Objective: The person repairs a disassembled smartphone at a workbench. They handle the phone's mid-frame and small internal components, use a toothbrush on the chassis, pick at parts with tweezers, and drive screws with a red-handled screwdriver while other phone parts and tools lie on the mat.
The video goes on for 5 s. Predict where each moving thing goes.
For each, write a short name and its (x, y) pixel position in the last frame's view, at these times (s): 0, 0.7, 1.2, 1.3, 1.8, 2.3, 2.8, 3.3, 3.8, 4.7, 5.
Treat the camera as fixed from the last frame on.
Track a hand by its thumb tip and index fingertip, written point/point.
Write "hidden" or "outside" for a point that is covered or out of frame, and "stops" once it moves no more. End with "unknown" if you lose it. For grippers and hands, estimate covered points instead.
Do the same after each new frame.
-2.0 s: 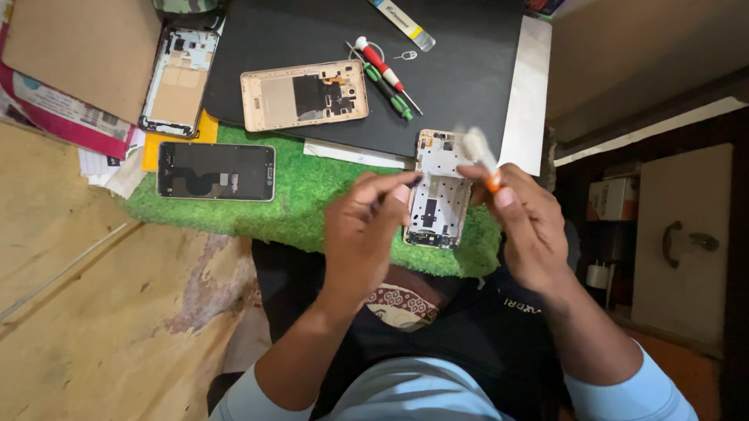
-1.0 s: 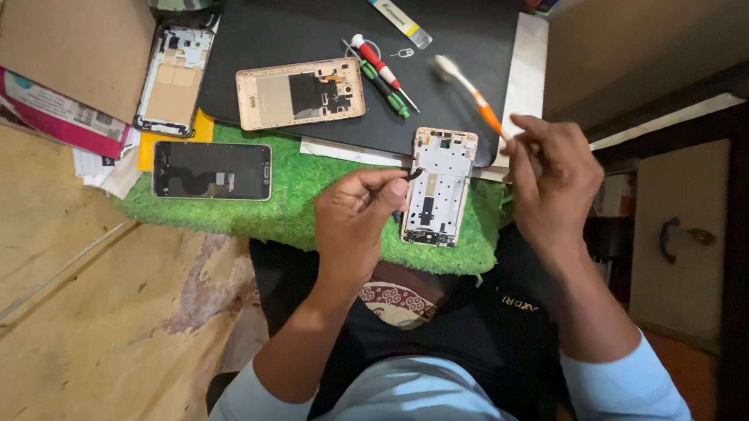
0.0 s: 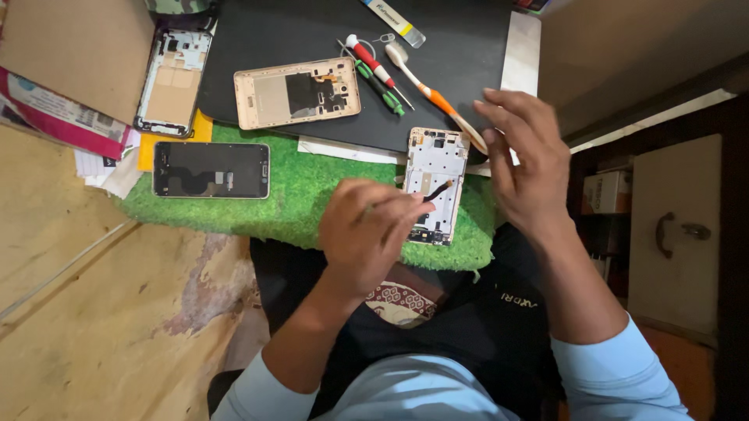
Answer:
gold-edged silver phone mid-frame: (434, 186) (434, 186) (434, 186) (434, 186) (423, 178) (417, 173) (413, 174) (430, 151) stops
black flex cable: (426, 200) (435, 202) (447, 197) (471, 196) (463, 192) (441, 210) (442, 209) (454, 205) (467, 214) (460, 221) (455, 222)
left hand: (435, 208)/(420, 200) (433, 210)/(423, 198) (438, 206)/(415, 166) (425, 195)/(394, 160) (430, 203)/(404, 166) (416, 189)/(407, 163) (404, 180)/(394, 137) (417, 200)/(407, 140) (423, 220)/(409, 141) (433, 226)/(412, 143) (433, 227)/(413, 144)
right hand: (491, 130)/(480, 106) (456, 216)/(455, 203) (454, 218)/(448, 199) (468, 196)/(461, 187) (467, 191)/(467, 184) (451, 206)/(445, 201) (452, 199)/(447, 193) (457, 206)/(464, 194) (450, 208)/(460, 199) (451, 211)/(458, 206) (456, 212)/(454, 207)

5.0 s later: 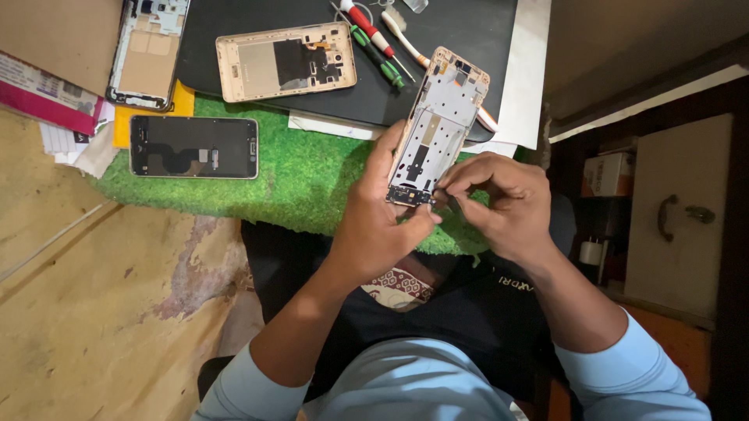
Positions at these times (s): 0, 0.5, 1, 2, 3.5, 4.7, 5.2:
gold-edged silver phone mid-frame: (437, 127) (437, 130) (440, 132) (437, 129) (456, 142) (437, 178) (431, 185)
black flex cable: (454, 205) (450, 207) (448, 211) (450, 190) (464, 170) (449, 200) (447, 205)
left hand: (431, 210)/(411, 121) (429, 203)/(409, 122) (427, 202)/(415, 129) (434, 205)/(413, 131) (440, 213)/(434, 145) (446, 202)/(450, 181) (445, 206)/(449, 181)
right hand: (455, 194)/(454, 188) (452, 198)/(451, 190) (446, 200)/(447, 193) (444, 192)/(465, 149) (455, 179)/(444, 166) (471, 177)/(483, 117) (465, 179)/(474, 123)

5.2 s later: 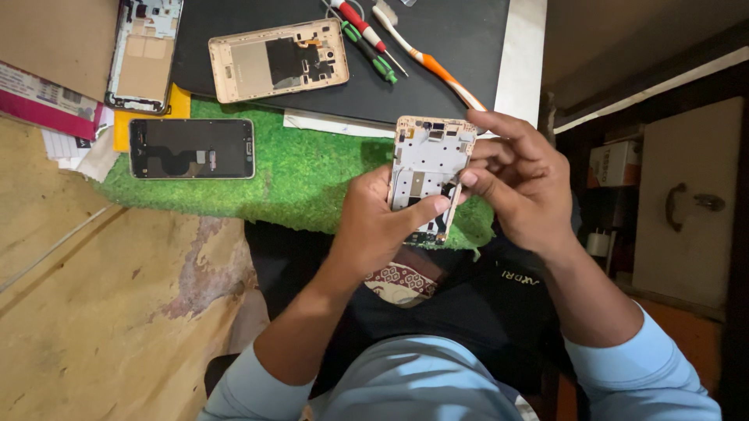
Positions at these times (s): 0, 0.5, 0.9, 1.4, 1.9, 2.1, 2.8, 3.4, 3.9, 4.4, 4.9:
gold-edged silver phone mid-frame: (429, 180) (420, 192) (417, 192) (423, 193) (417, 194) (414, 192) (411, 186) (416, 180) (512, 116) (468, 137) (399, 177)
black flex cable: (446, 200) (439, 210) (436, 214) (444, 216) (437, 217) (434, 216) (431, 200) (440, 198) (534, 129) (488, 150) (422, 176)
black speaker module: hidden hidden hidden hidden hidden hidden hidden hidden (413, 184) (408, 185) (398, 185)
left hand: (444, 201)/(448, 175) (439, 197)/(445, 171) (439, 194)/(443, 172) (440, 201)/(443, 173) (437, 195)/(439, 175) (434, 191)/(435, 172) (392, 152)/(416, 153) (408, 159)/(415, 144) (373, 162)/(370, 156) (408, 194)/(398, 181) (374, 192)/(379, 175)
right hand: (464, 173)/(472, 116) (458, 182)/(459, 128) (456, 180)/(454, 129) (454, 179)/(459, 127) (473, 166)/(454, 127) (466, 171)/(452, 128) (422, 224)/(413, 157) (435, 179)/(422, 173) (537, 111)/(552, 69) (491, 141)/(506, 83) (424, 185)/(420, 154)

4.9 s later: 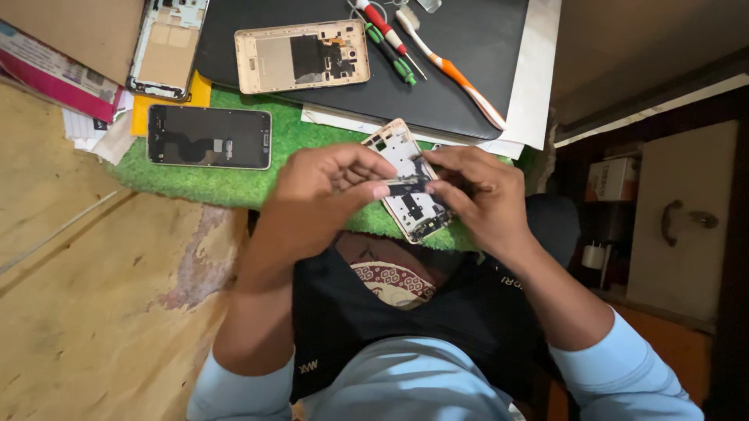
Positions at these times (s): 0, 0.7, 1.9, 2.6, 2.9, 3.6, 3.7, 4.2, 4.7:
gold-edged silver phone mid-frame: (406, 179) (400, 202) (400, 187) (397, 184) (399, 185) (396, 195) (396, 195) (395, 194) (399, 205)
black flex cable: (428, 179) hidden hidden hidden hidden (406, 176) (404, 174) (402, 174) hidden
black speaker module: (406, 186) (427, 214) (433, 224) (439, 195) (444, 195) (440, 201) (439, 201) (439, 201) (437, 210)
left hand: (383, 191)/(389, 175) (429, 192)/(429, 149) (367, 154)/(364, 139) (409, 223)/(416, 164) (416, 227)/(422, 163) (419, 233)/(434, 166) (415, 236)/(429, 167) (408, 241)/(427, 166) (419, 247)/(428, 169)
right hand: (430, 188)/(428, 157) (434, 237)/(425, 168) (420, 255)/(458, 209) (432, 233)/(451, 167) (439, 232)/(456, 167) (437, 240)/(451, 173) (436, 239)/(452, 171) (435, 239)/(451, 171) (435, 243)/(448, 180)

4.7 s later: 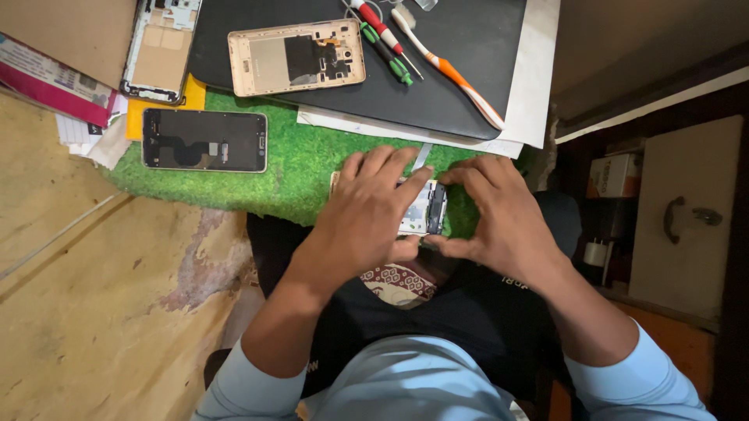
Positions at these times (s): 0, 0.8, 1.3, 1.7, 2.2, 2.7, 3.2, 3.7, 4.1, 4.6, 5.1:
gold-edged silver phone mid-frame: (398, 205) (390, 194) (389, 195) (391, 194) (392, 194) (392, 193) (388, 190) (403, 190) (433, 131) (468, 134) (483, 160)
black flex cable: hidden hidden (409, 177) (410, 177) (413, 179) (413, 180) (408, 171) (442, 148) (466, 133) (492, 147) (502, 167)
black speaker module: (437, 209) (435, 201) (435, 201) (436, 201) (439, 197) (439, 196) (434, 199) (455, 202) (474, 181) (459, 185) (447, 191)
left hand: (419, 247)/(427, 169) (411, 242)/(423, 178) (417, 235)/(434, 199) (413, 231)/(435, 197) (419, 227)/(431, 196) (419, 234)/(435, 193) (415, 233)/(429, 174) (424, 205)/(440, 184) (461, 220)/(433, 149) (458, 197)/(451, 181) (446, 191)/(436, 192)
right hand: (434, 243)/(447, 179) (431, 239)/(446, 173) (434, 241)/(447, 177) (440, 245)/(446, 173) (442, 225)/(445, 210) (440, 218)/(448, 207) (439, 229)/(445, 208) (460, 196)/(458, 188) (490, 169)/(483, 165) (477, 180)/(484, 168) (464, 194)/(460, 175)

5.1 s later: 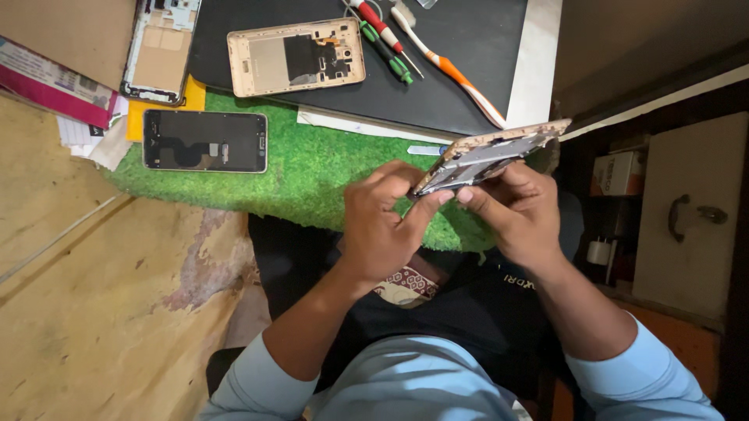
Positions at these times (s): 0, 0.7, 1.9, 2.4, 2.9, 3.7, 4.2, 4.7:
gold-edged silver phone mid-frame: (485, 159) (497, 134) (452, 149) (405, 107) (427, 137) (389, 185) stops
black flex cable: (503, 166) (509, 154) (478, 154) (439, 115) (463, 136) (406, 169) stops
black speaker module: (448, 191) (456, 179) (461, 199) (450, 179) (483, 174) (439, 197) stops
left hand: (447, 190)/(437, 191) (442, 185)/(438, 174) (423, 185)/(437, 189) (400, 170)/(401, 164) (438, 182)/(443, 182) (315, 122)/(287, 94) (307, 121)/(305, 111) (273, 107)/(244, 80)
right hand: (465, 193)/(461, 174) (474, 184)/(476, 178) (477, 206)/(491, 189) (468, 218)/(503, 149) (455, 194)/(507, 135) (436, 237)/(439, 162) (479, 163)/(482, 152) (488, 133)/(489, 126)

